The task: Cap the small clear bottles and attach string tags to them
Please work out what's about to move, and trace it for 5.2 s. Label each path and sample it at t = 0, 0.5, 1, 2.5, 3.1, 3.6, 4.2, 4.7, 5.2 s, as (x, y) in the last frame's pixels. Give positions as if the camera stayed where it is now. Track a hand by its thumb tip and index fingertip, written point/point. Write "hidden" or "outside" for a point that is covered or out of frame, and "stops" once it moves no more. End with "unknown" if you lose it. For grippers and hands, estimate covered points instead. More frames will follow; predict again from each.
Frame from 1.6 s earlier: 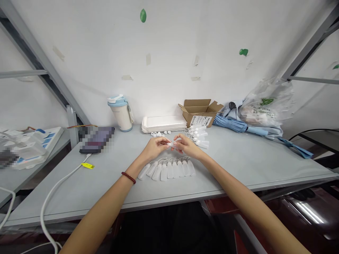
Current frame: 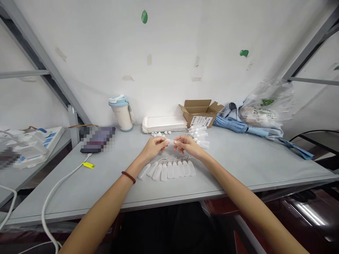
small clear bottle with white cap: (174, 143) (174, 143) (175, 144) (175, 143) (174, 144) (183, 135) (202, 135) stops
left hand: (171, 141)/(169, 145) (171, 140)/(169, 146) (171, 141)/(168, 149) (171, 141)/(167, 150) (172, 142)/(167, 150) (170, 142)/(169, 148) (161, 143)/(167, 139) stops
right hand: (174, 142)/(174, 143) (174, 141)/(176, 145) (173, 143)/(172, 146) (172, 142)/(175, 149) (173, 141)/(181, 148) (179, 136)/(185, 144) (203, 136)/(202, 135) (202, 138)/(202, 136) (195, 152)/(193, 155)

